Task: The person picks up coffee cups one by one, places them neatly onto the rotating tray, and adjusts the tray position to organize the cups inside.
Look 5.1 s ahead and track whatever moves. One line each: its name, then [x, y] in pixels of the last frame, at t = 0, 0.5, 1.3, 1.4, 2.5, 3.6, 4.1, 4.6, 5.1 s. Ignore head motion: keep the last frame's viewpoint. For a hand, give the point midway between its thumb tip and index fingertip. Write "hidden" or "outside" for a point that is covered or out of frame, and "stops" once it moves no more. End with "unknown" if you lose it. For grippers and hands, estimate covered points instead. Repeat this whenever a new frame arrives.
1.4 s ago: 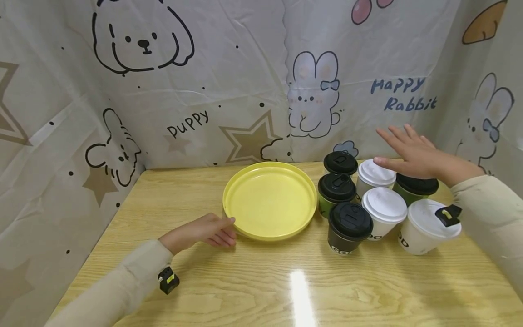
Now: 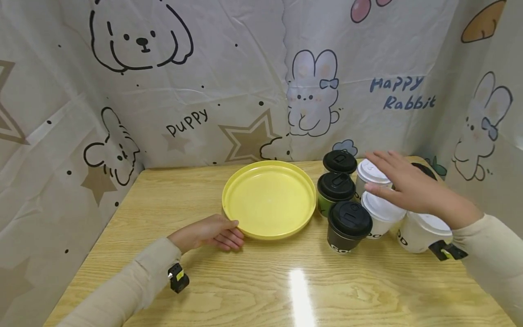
black coffee cup with black lid: [348, 227] [348, 227] [344, 228] [344, 227] [319, 215] [270, 210] stops
right hand: [355, 171] [330, 211] [327, 220] [327, 220] [304, 208] [255, 202] [253, 206] [253, 206] [258, 201]

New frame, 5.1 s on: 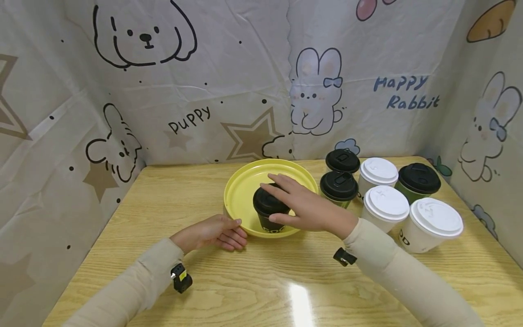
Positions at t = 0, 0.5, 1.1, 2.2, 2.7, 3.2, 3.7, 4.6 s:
black coffee cup with black lid: [272, 209] [272, 209] [272, 209] [258, 206] [258, 207] [258, 207] [256, 205] [245, 199]
left hand: [239, 227] [240, 227] [241, 228] [228, 214] [232, 221] [246, 233] [245, 230] [231, 218]
right hand: [261, 200] [290, 216] [295, 230] [276, 246] [293, 227] [302, 220] [300, 223] [289, 237]

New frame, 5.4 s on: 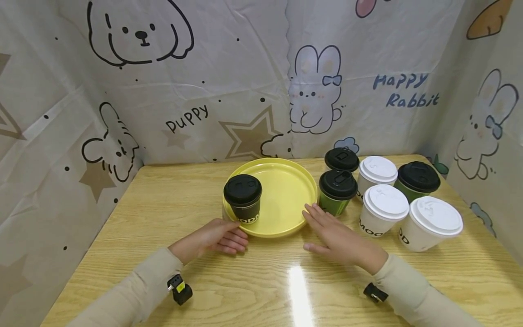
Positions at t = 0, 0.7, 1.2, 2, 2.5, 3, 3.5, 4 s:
right hand: [296, 226] [293, 230] [292, 226] [320, 175] [317, 180] stops

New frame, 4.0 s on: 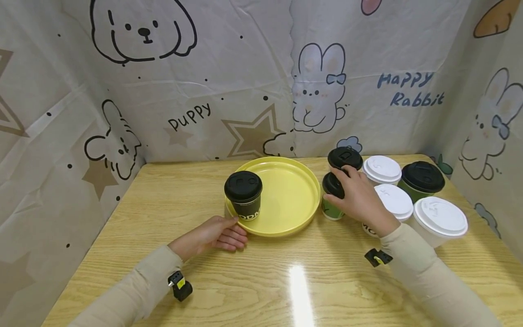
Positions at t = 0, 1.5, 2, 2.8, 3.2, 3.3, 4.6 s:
green coffee cup with black lid: [336, 195] [303, 192] [282, 202] [275, 207] stops
right hand: [321, 180] [287, 180] [267, 191] [259, 200] [258, 199] [258, 199] [283, 186]

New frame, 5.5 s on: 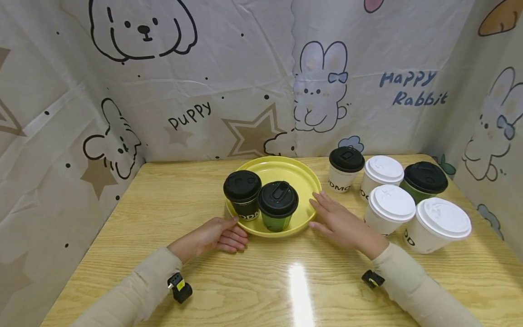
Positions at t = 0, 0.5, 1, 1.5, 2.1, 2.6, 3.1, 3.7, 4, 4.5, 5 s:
black coffee cup with black lid: [244, 195] [244, 195] [244, 193] [240, 187] [239, 185] [239, 185] [239, 185] [240, 180] [240, 175] [243, 169] [243, 169]
green coffee cup with black lid: [278, 206] [278, 206] [278, 206] [269, 206] [265, 205] [265, 206] [265, 206] [260, 205] [256, 203] [249, 199] [248, 199]
left hand: [238, 225] [239, 225] [238, 224] [231, 216] [228, 213] [243, 231] [254, 234] [248, 231] [242, 227] [235, 220] [234, 219]
right hand: [303, 210] [303, 211] [303, 212] [299, 221] [295, 227] [303, 211] unknown

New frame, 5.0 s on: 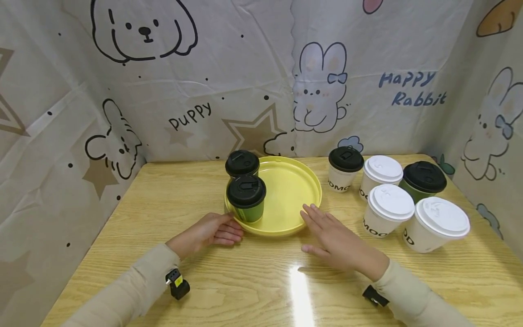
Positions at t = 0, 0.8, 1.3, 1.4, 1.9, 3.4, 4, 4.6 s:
left hand: [234, 219] [251, 233] [248, 231] stops
right hand: [295, 227] [306, 214] [302, 220] [301, 222] unknown

